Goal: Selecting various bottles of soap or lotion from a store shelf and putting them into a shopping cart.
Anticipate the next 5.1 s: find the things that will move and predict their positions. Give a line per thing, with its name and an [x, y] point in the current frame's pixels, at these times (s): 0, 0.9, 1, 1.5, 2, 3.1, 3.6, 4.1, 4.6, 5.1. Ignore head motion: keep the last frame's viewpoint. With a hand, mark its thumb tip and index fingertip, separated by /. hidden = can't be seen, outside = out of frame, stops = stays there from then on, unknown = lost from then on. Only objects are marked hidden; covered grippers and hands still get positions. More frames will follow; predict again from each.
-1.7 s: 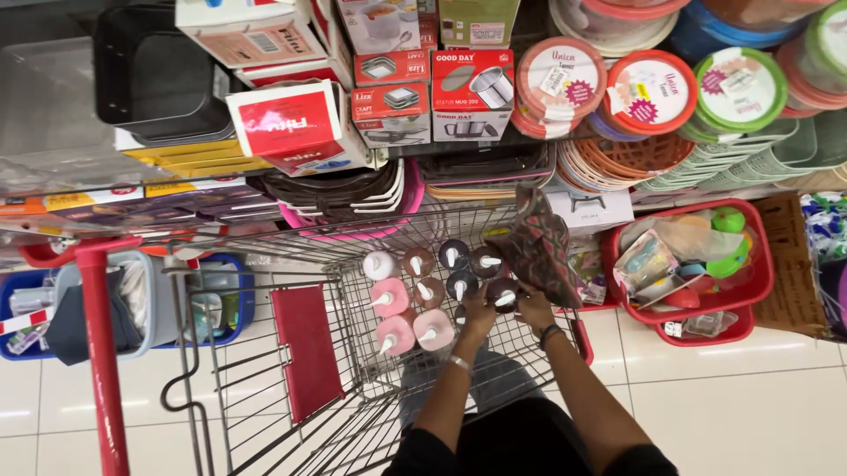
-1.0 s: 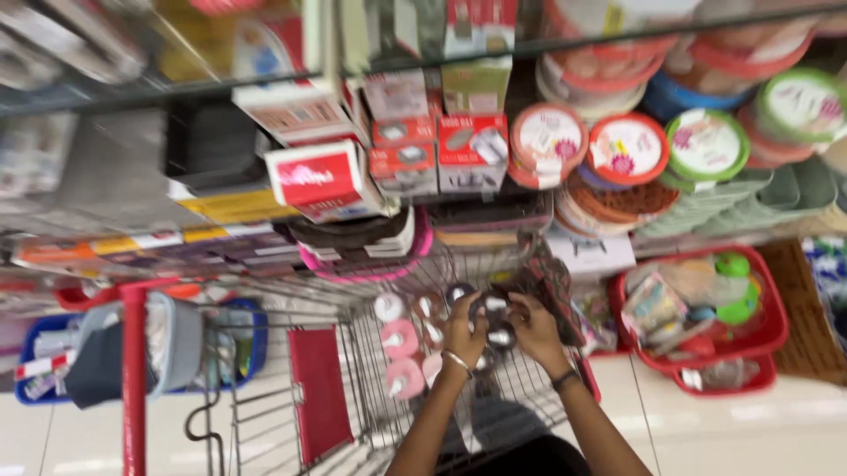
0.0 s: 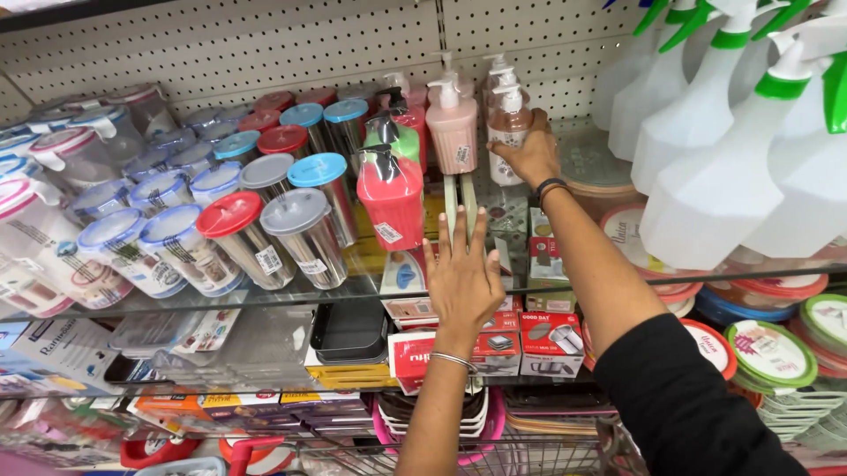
brown and white pump bottle: [507, 143] outside outside outside outside outside stops
brown and white pump bottle: [500, 95] [500, 95] [500, 95] [500, 95] [500, 95] [500, 95] [500, 95] [488, 128] [489, 131] [484, 140]
brown and white pump bottle: [492, 77] [492, 77] [492, 77] [492, 77] [492, 77] [492, 77] [492, 77] [491, 91] [489, 103] [484, 127]
left hand: [495, 252]/[479, 207] outside/[527, 449] outside outside outside [537, 322]/[527, 292] [494, 253]/[475, 212] [492, 275]/[469, 229] [491, 280]/[471, 241] [495, 278]/[478, 245]
right hand: [489, 148]/[533, 114] outside/[567, 443] outside outside outside [604, 351]/[598, 335] [503, 141]/[541, 103] [478, 100]/[501, 45] [486, 105]/[508, 72] [491, 100]/[490, 90]

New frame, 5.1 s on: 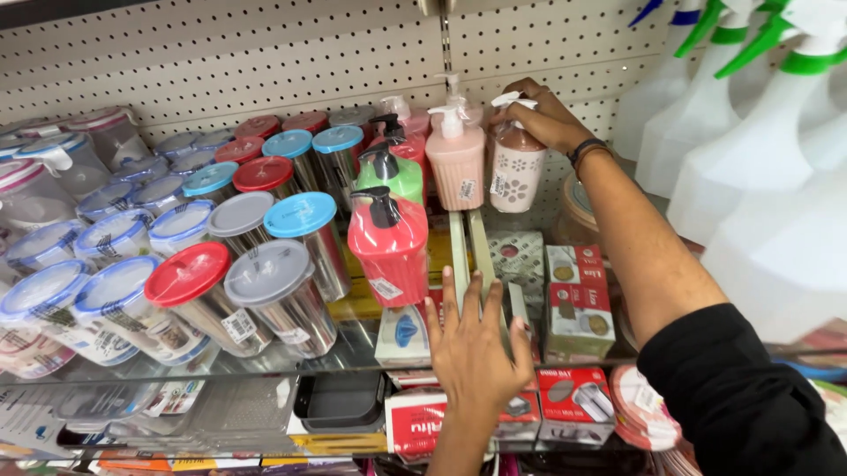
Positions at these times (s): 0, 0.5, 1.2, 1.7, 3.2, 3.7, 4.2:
brown and white pump bottle: [516, 169] [568, 219] [592, 260] [661, 387] outside outside outside
brown and white pump bottle: [498, 143] [522, 204] [538, 199] [579, 213] stops
left hand: [516, 323]/[494, 282] [505, 293]/[483, 257] [548, 239]/[509, 207] [582, 413]/[565, 354] outside outside outside
right hand: [504, 112]/[501, 100] [537, 144]/[532, 143] [570, 246]/[607, 178] [650, 422]/[681, 306] outside outside outside

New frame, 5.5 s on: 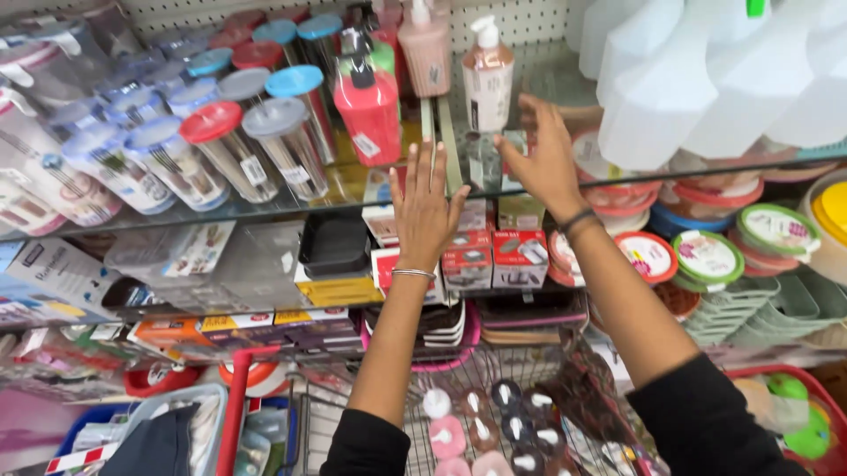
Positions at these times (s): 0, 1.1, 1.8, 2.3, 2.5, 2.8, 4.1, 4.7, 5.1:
brown and white pump bottle: [487, 86] [575, 384] [566, 446] [571, 446] stops
pale pink ribbed pump bottle: [423, 56] [423, 56] [423, 56] [423, 56] [423, 56] [423, 56] [440, 181] [414, 420] [416, 435]
left hand: [468, 188]/[439, 146] [537, 418]/[532, 381] outside/[549, 457] [518, 419]/[517, 397] [483, 326]/[478, 299] [432, 190]/[417, 152] [424, 269]/[405, 228] [390, 418]/[404, 412] [401, 439]/[419, 433]
right hand: [498, 138]/[518, 101] [579, 387]/[596, 359] [579, 456]/[567, 439] [536, 391]/[541, 368] [515, 305]/[546, 271] [463, 152]/[485, 121] [444, 186]/[469, 129] [410, 447]/[402, 389] [408, 453]/[404, 419]

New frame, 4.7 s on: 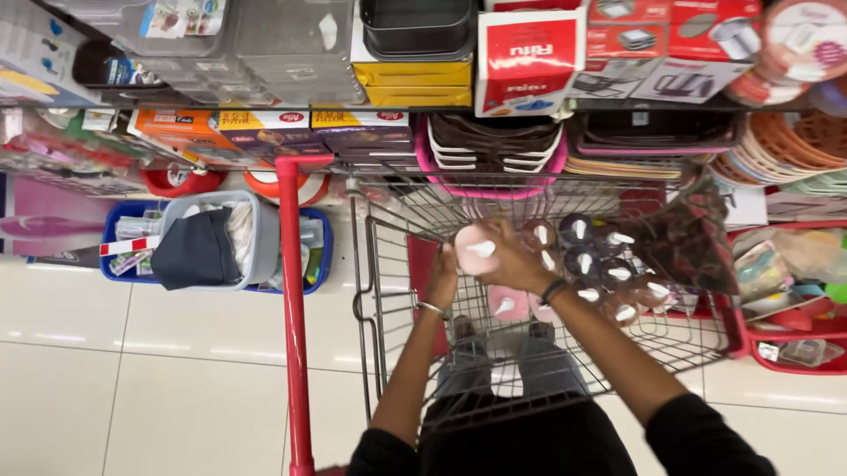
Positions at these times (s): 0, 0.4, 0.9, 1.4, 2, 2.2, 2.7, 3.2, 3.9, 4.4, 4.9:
pale pink ribbed pump bottle: [478, 250] [462, 256] [466, 238] [469, 246] stops
pale pink ribbed pump bottle: hidden hidden hidden hidden outside outside outside outside [478, 268] [477, 289] [475, 288]
left hand: [446, 243]/[456, 236] [440, 254]/[457, 249] [461, 242]/[450, 228] [579, 100]/[591, 33] outside outside outside outside [459, 262]/[467, 265] [454, 284]/[465, 290] [483, 234]/[469, 219]
right hand: [473, 276]/[468, 218] [458, 273]/[456, 242] [475, 244]/[476, 224] [668, 45]/outside outside outside outside unknown

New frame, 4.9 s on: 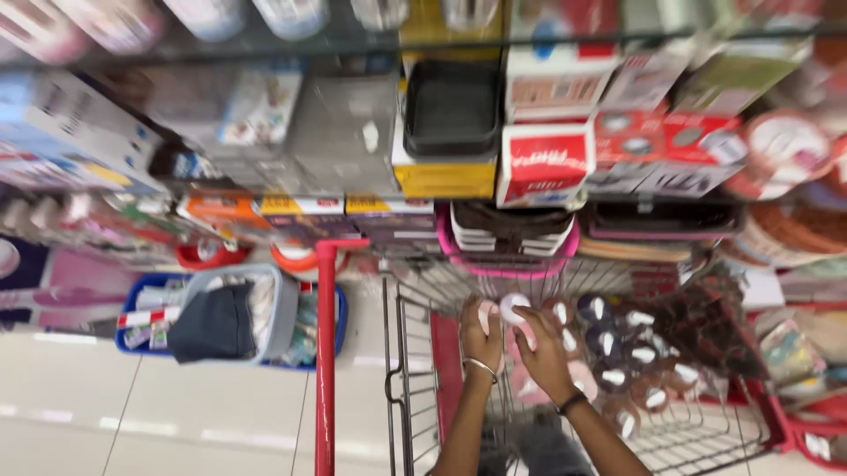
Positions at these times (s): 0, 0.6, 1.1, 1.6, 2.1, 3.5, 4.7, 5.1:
red bottle with black pump: outside outside outside [584, 262] [501, 388] [480, 386] stops
green bottle with black pump: outside outside outside outside outside outside outside [581, 261]
left hand: [493, 308]/[480, 295] [525, 83]/[511, 13] [521, 87]/[507, 23] [513, 246]/[521, 219] [487, 363]/[487, 381] [547, 160]/[532, 112] [527, 79]/[518, 14] [542, 283]/[527, 218]
right hand: [519, 331]/[516, 309] outside outside [572, 294]/[609, 206] [500, 413]/[504, 356] [610, 162]/[623, 129] outside [588, 243]/[591, 212]

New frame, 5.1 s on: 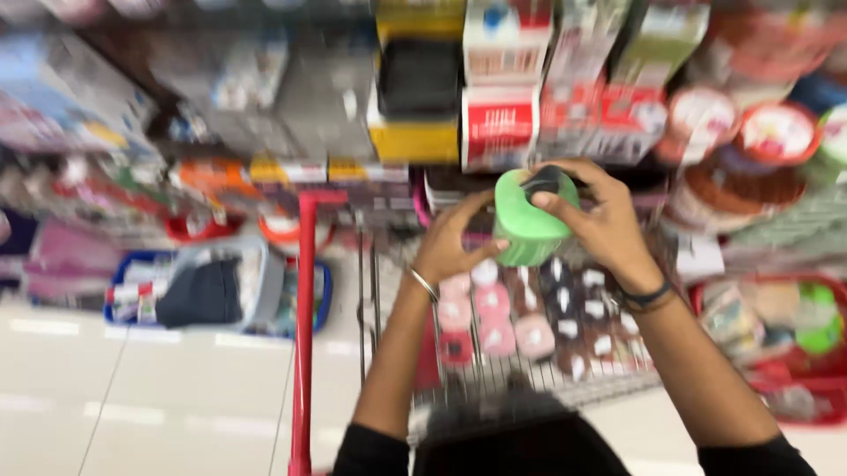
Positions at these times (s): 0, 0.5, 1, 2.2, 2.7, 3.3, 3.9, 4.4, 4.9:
green bottle with black pump: [532, 216] [490, 384] [474, 408] hidden hidden [456, 393] stops
red bottle with black pump: outside outside outside outside outside [609, 14] [519, 358] [502, 402] [495, 398]
left hand: [503, 241]/[490, 185] [472, 379]/[477, 382] [473, 396]/[469, 401] [495, 34]/outside [498, 49]/outside [520, 105]/[517, 69] [511, 339]/[518, 339] [494, 417]/[489, 394] [487, 377]/[483, 376]
right hand: [537, 200]/[540, 174] [483, 368]/[483, 347] [493, 418]/[485, 391] outside outside [577, 40]/outside [513, 350]/[511, 325] [513, 411]/[507, 394] [515, 385]/[516, 392]

